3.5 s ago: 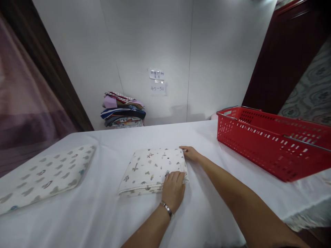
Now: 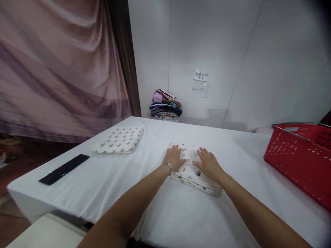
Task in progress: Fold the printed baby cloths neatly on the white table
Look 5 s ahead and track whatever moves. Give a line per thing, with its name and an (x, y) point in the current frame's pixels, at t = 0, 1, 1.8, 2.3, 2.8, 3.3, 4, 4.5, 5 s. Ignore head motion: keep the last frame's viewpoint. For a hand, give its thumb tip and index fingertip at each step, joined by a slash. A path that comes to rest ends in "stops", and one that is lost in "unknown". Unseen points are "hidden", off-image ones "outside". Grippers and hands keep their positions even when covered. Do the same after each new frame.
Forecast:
folded white cloth with small colorful prints: (193, 167) (189, 164) (186, 152) stops
left hand: (185, 160)/(181, 150) (173, 148)/(167, 150) (170, 148)/(163, 144) (168, 155)/(162, 150) stops
right hand: (195, 165)/(198, 155) (209, 154)/(214, 149) (204, 145)/(206, 141) (217, 161)/(213, 160) (210, 160)/(214, 163) (212, 160)/(216, 162) (213, 164)/(216, 166) (212, 161)/(218, 163) (212, 165)/(217, 167)

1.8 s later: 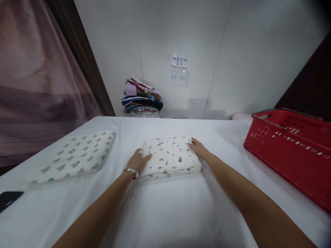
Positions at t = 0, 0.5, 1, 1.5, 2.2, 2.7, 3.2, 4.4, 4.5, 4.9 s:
folded white cloth with small colorful prints: (170, 156) (170, 159) (169, 160) (168, 159) (167, 160) (167, 161) (166, 161) (166, 161) (166, 162) (168, 165)
left hand: (151, 154)/(142, 150) (148, 166)/(140, 159) (148, 167)/(141, 161) (148, 167)/(141, 162) (148, 167)/(142, 161) (147, 167)/(141, 161) (148, 167)/(142, 161) (147, 168)/(139, 160) (146, 169)/(139, 160) (149, 176)/(142, 165)
right hand: (189, 144)/(191, 139) (204, 163)/(200, 161) (197, 161)/(201, 164) (199, 161)/(203, 163) (200, 166)/(204, 168) (200, 163)/(205, 165) (199, 167)/(205, 169) (197, 167)/(200, 171) (198, 166)/(201, 170) (200, 168)/(203, 171)

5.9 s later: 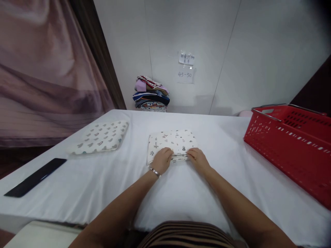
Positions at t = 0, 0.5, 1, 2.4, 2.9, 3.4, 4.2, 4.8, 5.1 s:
left hand: (171, 155)/(174, 154) (177, 157)/(177, 157) (177, 159)/(178, 160) (188, 156)/(188, 157) (190, 156)/(191, 158) (177, 160)/(180, 155) (152, 162)/(154, 159) (155, 161)/(157, 160) (159, 160)/(159, 163)
right hand: (188, 154)/(185, 155) (188, 154)/(185, 154) (189, 155)/(185, 153) (196, 153)/(191, 150) (198, 154)/(191, 152) (198, 155)/(192, 154) (188, 156)/(183, 155) (181, 156)/(178, 158) (176, 157)/(173, 160)

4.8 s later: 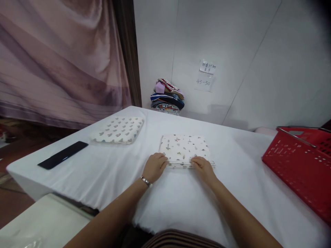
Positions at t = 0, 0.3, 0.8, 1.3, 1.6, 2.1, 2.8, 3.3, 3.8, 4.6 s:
folded white cloth with small colorful prints: (185, 151) (185, 151) (186, 151) (186, 151) (185, 151) (185, 152) (186, 152) (189, 154) (196, 162) (193, 161)
left hand: (168, 162)/(169, 161) (171, 162)/(170, 164) (169, 162)/(169, 164) (165, 164)/(166, 166) (163, 164)/(165, 164) (163, 154)/(158, 151) (165, 157)/(158, 152) (168, 165)/(164, 156) (171, 176)/(171, 170) (170, 146)/(166, 146)
right hand: (193, 162)/(190, 163) (188, 162)/(185, 164) (189, 164)/(185, 165) (194, 165)/(189, 164) (206, 167)/(201, 164) (207, 155)/(211, 151) (206, 157)/(212, 152) (210, 159)/(213, 152) (218, 157)/(220, 151) unknown

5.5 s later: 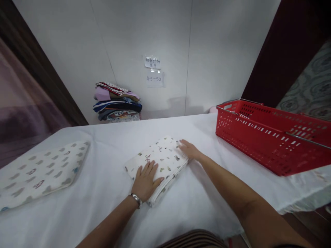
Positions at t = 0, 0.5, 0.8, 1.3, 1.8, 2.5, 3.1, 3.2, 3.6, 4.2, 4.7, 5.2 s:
folded white cloth with small colorful prints: (157, 165) (159, 163) (159, 161) (159, 162) (158, 162) (159, 164) (159, 163) (159, 163) (160, 162) (168, 167) (164, 174) (168, 172)
left hand: (161, 178)/(157, 165) (170, 189)/(171, 173) (169, 189)/(170, 173) (168, 191)/(171, 173) (169, 191)/(171, 173) (167, 189)/(170, 174) (166, 189)/(170, 174) (166, 189)/(170, 174) (163, 190)/(170, 175) (158, 200)/(167, 181) (161, 177)/(155, 166) (156, 165)/(149, 158)
right hand: (180, 147)/(181, 143) (195, 149)/(195, 152) (191, 151)/(193, 152) (193, 150)/(192, 151) (192, 152)/(192, 154) (190, 151)/(191, 152) (189, 150)/(189, 150) (189, 151)/(189, 150) (191, 152)/(189, 149) (201, 163)/(195, 157) (167, 149)/(168, 140) unknown

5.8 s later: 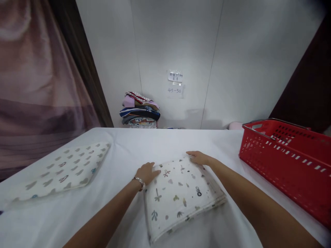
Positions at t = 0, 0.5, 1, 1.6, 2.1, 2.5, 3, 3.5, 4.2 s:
folded white cloth with small colorful prints: (180, 192) (178, 176) (193, 178) (195, 181) (195, 181) (192, 180) (193, 180) (177, 174) (174, 177)
left hand: (160, 170)/(155, 164) (165, 156)/(163, 151) (151, 160)/(151, 158) (153, 174)/(155, 167) (172, 175)/(173, 167) (169, 168)/(167, 163) (168, 166)/(166, 166) (154, 154)/(148, 149) (163, 212)/(165, 209)
right hand: (193, 161)/(187, 152) (197, 159)/(194, 157) (215, 168)/(210, 165) (177, 203)/(173, 182) (175, 212)/(170, 185) (197, 170)/(196, 160) (211, 172)/(214, 166) (195, 174)/(199, 167) (169, 209)/(167, 210)

